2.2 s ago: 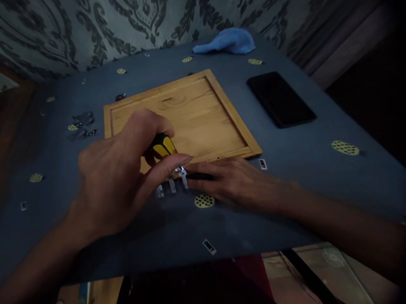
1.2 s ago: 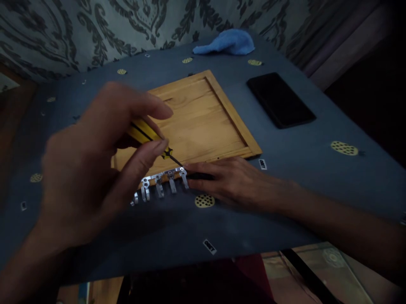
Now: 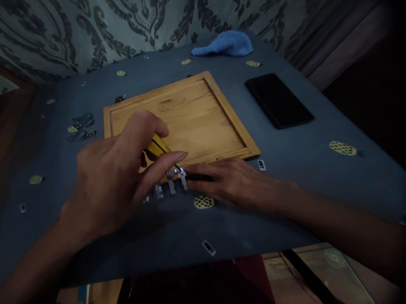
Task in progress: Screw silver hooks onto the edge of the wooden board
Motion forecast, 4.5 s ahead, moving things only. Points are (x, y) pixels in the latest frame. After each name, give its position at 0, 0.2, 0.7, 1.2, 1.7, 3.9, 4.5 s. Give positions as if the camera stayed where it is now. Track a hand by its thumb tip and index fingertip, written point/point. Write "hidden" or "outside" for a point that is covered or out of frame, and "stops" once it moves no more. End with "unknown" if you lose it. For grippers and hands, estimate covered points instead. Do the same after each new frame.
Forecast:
left hand: (179, 150)/(167, 140) (176, 149)/(165, 138) (171, 152)/(176, 142) (165, 162)/(179, 127) (170, 149)/(165, 128) unknown

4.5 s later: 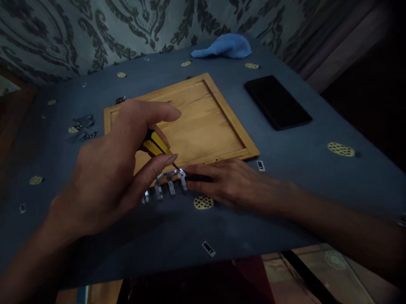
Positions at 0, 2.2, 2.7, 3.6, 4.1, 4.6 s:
yellow and black screwdriver: (159, 147) hidden hidden (97, 163) (94, 162) (94, 162)

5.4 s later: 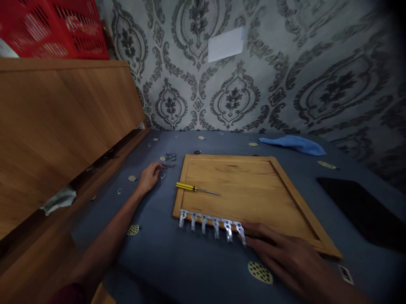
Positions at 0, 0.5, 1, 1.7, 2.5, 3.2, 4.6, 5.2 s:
left hand: (164, 172)/(162, 166) (166, 169)/(164, 163) (169, 171)/(168, 165) (169, 172)/(167, 166) (227, 206)/(227, 209) (245, 226)/(239, 230) (252, 229)/(241, 230) (252, 230)/(242, 228)

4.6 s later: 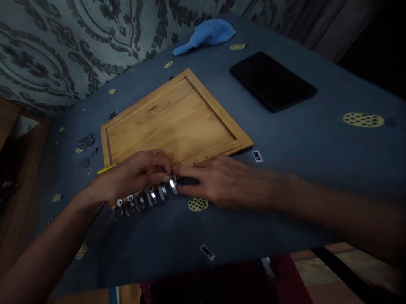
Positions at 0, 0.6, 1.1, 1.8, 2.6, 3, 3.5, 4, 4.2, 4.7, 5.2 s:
left hand: (173, 174)/(168, 181) (173, 175)/(166, 179) (172, 179)/(176, 182) (173, 177)/(173, 182) (168, 175)/(169, 178) (172, 176)/(171, 179) (173, 177)/(171, 178) (175, 177)/(172, 178) (176, 177)/(171, 176) (178, 179)/(168, 175) (182, 181)/(168, 177)

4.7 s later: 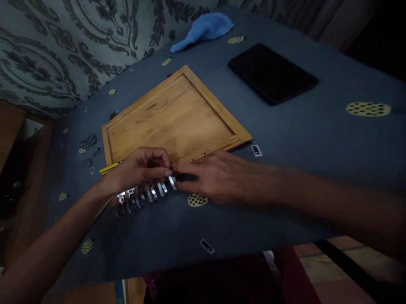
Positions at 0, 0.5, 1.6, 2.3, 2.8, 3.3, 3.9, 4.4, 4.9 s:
yellow and black screwdriver: (113, 167) (113, 167) (113, 167) (113, 167) (114, 165) (120, 164) (88, 179) (119, 187) (121, 186)
left hand: (177, 175)/(167, 172) (180, 177)/(167, 174) (173, 193)/(166, 172) (172, 191)/(168, 175) (117, 166)/(115, 156) (115, 170)/(117, 167) (86, 170)/(87, 164) (124, 191)/(120, 175) (129, 186)/(124, 172)
right hand: (188, 184)/(184, 185) (189, 184)/(184, 186) (194, 185)/(177, 188) (195, 184)/(180, 189) (198, 179)/(177, 187) (200, 182)/(181, 187) (202, 181)/(177, 186) (195, 182)/(176, 186) (194, 183)/(174, 186)

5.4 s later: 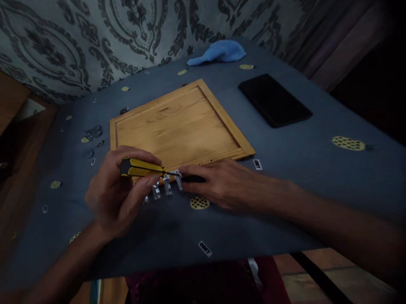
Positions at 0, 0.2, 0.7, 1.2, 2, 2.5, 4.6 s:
yellow and black screwdriver: (152, 170) (152, 169) (151, 167) (158, 159) (156, 157) (155, 161) (155, 161)
left hand: (154, 172)/(154, 159) (155, 169)/(153, 159) (155, 166)/(155, 155) (163, 168)/(153, 124) (159, 163)/(167, 123) (160, 167)/(162, 133) (154, 171)/(150, 132)
right hand: (199, 186)/(179, 187) (198, 184)/(180, 186) (193, 184)/(179, 182) (195, 186)/(179, 183) (196, 184)/(180, 182) (192, 186)/(183, 184) (191, 187)/(182, 184)

